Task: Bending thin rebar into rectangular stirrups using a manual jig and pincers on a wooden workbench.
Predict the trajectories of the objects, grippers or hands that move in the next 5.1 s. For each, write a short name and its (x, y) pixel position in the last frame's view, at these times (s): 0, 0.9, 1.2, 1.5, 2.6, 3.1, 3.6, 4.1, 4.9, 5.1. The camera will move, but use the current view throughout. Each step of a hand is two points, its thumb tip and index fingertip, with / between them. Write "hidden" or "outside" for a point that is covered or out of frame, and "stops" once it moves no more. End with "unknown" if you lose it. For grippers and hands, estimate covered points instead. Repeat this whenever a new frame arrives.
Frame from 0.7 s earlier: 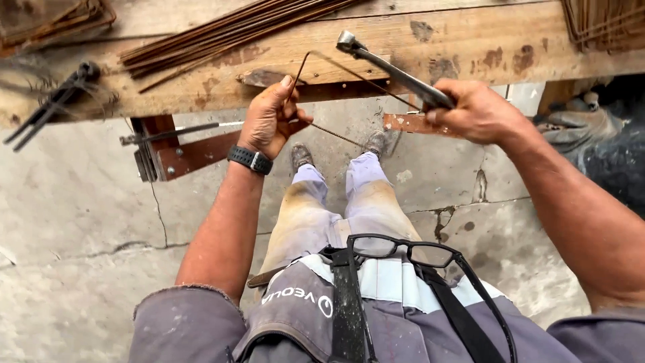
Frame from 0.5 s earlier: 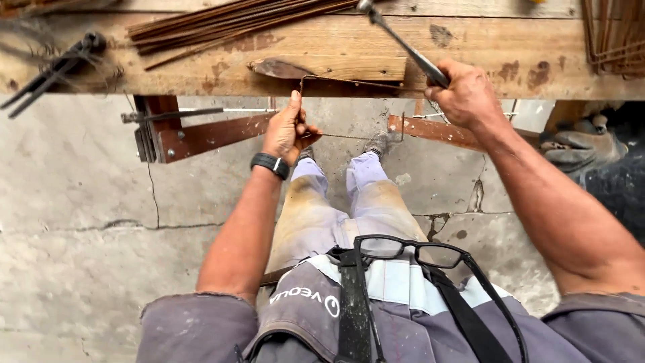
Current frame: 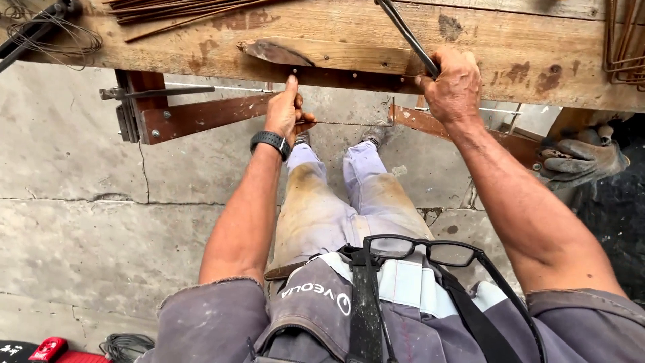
long steel pincers: (411, 40) (453, 113) (452, 110) (447, 110) (370, 128) (366, 126) (372, 127) (430, 138) (433, 91) (418, 69)
thin rectangular rebar stirrup: (345, 98) (353, 97) (351, 99) (352, 95) (348, 97) (347, 98) (348, 95) (351, 97) (363, 133) (371, 124)
left hand: (291, 77)/(300, 102) (290, 73)/(314, 98) (291, 74)/(306, 105) (290, 71)/(314, 95) (291, 68)/(317, 91) (290, 70)/(316, 91) (289, 69)/(314, 89) (291, 69)/(312, 92) (318, 114)/(325, 119) (354, 96)/(360, 105)
right hand: (417, 78)/(433, 75) (485, 126)/(460, 131) (481, 121)/(468, 141) (465, 157)/(479, 145) (332, 155)/(337, 153) (327, 150)/(332, 149) (347, 148)/(337, 145) (405, 165)/(401, 173) (426, 152)/(429, 146) (433, 117)/(438, 114)

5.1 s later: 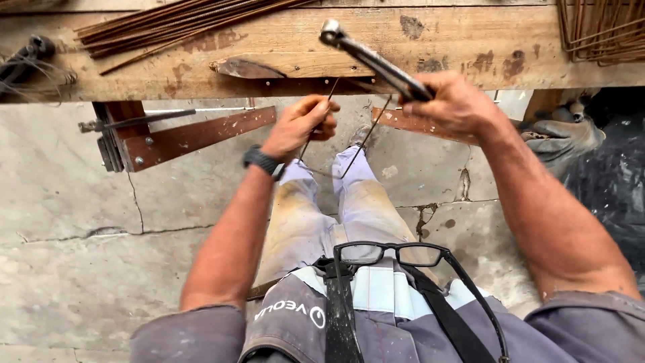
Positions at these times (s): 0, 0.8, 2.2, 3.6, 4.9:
long steel pincers: (383, 69) (374, 45) (429, 101) (347, 131) (406, 145)
left hand: (325, 101)/(333, 109) (323, 91)/(328, 114) (323, 88)/(334, 101) (322, 88)/(334, 105) (337, 167)/(338, 164)
right hand: (404, 113)/(409, 110) (392, 78)/(397, 69) (455, 113)/(436, 119) (309, 153)/(315, 153) (411, 171)/(411, 170)

